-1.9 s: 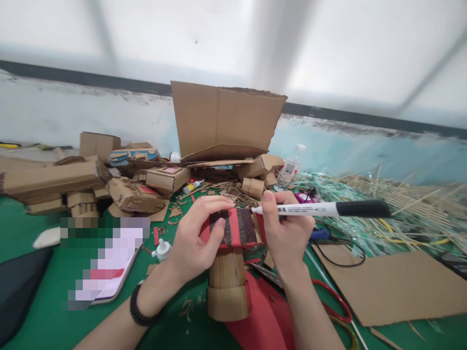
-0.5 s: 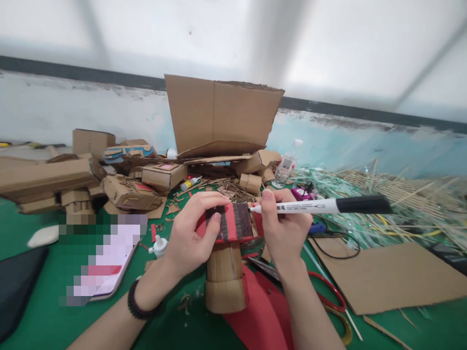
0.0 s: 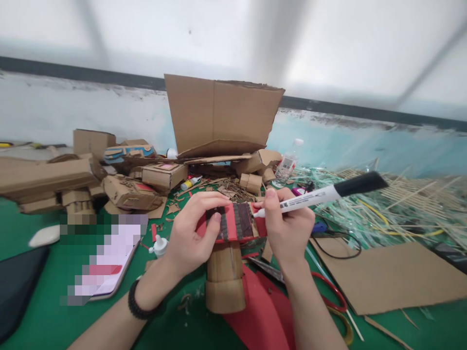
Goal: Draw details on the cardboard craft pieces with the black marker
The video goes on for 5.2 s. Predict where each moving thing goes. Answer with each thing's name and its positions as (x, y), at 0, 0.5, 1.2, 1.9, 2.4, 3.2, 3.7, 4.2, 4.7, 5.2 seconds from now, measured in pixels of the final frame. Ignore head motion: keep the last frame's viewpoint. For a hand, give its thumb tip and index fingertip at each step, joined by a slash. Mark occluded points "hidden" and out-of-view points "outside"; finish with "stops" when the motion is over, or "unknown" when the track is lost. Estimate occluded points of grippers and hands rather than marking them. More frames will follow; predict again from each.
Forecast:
white marker with black cap: (320, 197) (323, 205) (320, 203) (322, 201) (318, 208) (317, 210) (326, 201) (323, 203) (319, 207) (312, 203)
left hand: (218, 212)/(230, 207) (217, 213)/(230, 208) (217, 213)/(231, 209) (218, 213)/(232, 210) (217, 212)/(231, 210) (217, 212)/(231, 210) (217, 213)/(231, 211) (215, 212)/(230, 211) (214, 206)/(228, 206) (214, 203)/(225, 201)

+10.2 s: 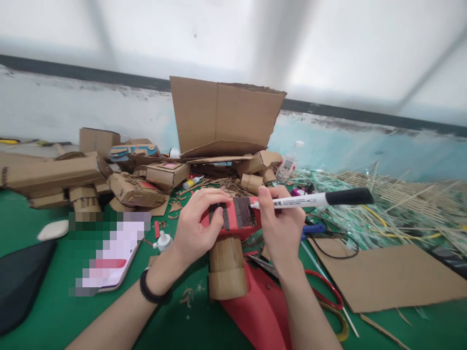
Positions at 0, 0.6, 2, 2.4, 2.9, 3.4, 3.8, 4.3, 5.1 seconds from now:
right hand: (259, 187)/(258, 204) (263, 187)/(261, 209) (265, 195)/(266, 221) (266, 196)/(266, 220) (268, 192)/(267, 217) (272, 192)/(269, 217) (269, 192)/(267, 216) (268, 194)/(269, 219) (268, 196)/(267, 219)

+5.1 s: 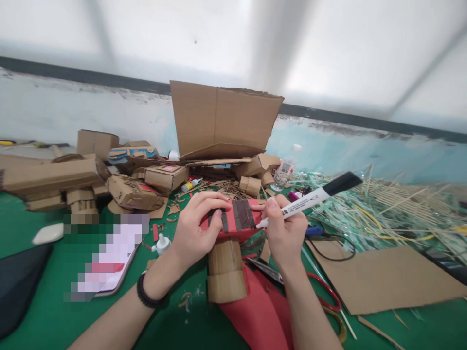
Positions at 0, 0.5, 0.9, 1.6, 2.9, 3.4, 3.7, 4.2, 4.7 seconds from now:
white marker with black cap: (309, 200) (310, 202) (307, 201) (290, 228) (301, 250) (295, 272) (287, 275) (281, 273) (284, 271)
red and black striped cardboard model: (228, 237) (228, 238) (228, 238) (228, 241) (235, 218) (231, 222) stops
left hand: (218, 210)/(231, 211) (218, 209)/(231, 211) (217, 210)/(230, 209) (214, 214)/(216, 190) (229, 231)/(218, 194) (233, 234)/(212, 198) (232, 230)/(208, 198) stops
right hand: (267, 199)/(266, 222) (266, 199)/(264, 221) (268, 194)/(263, 215) (273, 199)/(273, 191) (278, 210)/(282, 195) (266, 230)/(263, 252) (249, 232)/(249, 247) (241, 229)/(242, 245) (247, 226)/(246, 242)

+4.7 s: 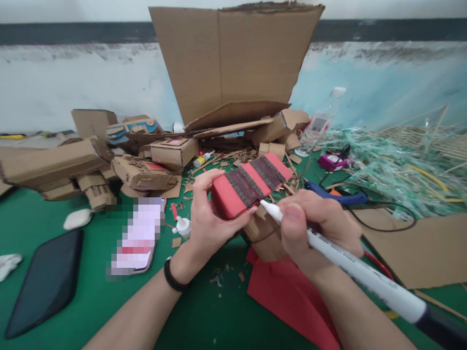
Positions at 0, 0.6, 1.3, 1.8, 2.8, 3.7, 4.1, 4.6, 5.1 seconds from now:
white marker with black cap: (355, 268) (358, 266) (352, 276) (353, 281) (406, 224) (379, 238) (385, 236) (390, 236) (400, 218)
left hand: (255, 210)/(222, 172) (255, 210)/(222, 173) (254, 208)/(223, 173) (253, 208)/(222, 172) (245, 197)/(215, 165) (245, 197)/(217, 166) (245, 198)/(216, 167) (245, 198)/(215, 168) (247, 204)/(214, 171)
right hand: (282, 203)/(285, 226) (281, 204)/(291, 230) (277, 211)/(286, 240) (278, 210)/(289, 242) (323, 163)/(322, 179) (298, 179)/(301, 201) (300, 178)/(302, 201) (303, 175)/(305, 200) (306, 173)/(307, 197)

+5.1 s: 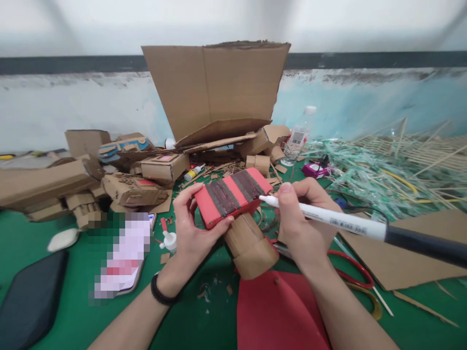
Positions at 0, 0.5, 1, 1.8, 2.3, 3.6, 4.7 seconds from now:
white marker with black cap: (354, 224) (351, 224) (355, 217) (355, 220) (354, 221) (341, 225) (331, 208)
left hand: (232, 216)/(200, 186) (233, 217)/(200, 187) (235, 219)/(202, 188) (234, 219)/(202, 187) (234, 219)/(202, 188) (230, 211)/(201, 184) (239, 223)/(202, 190)
right hand: (279, 186)/(282, 207) (276, 185)/(281, 206) (277, 184)/(283, 206) (280, 184)/(285, 208) (280, 185)/(285, 208) (273, 184)/(278, 204) (280, 172)/(281, 175)

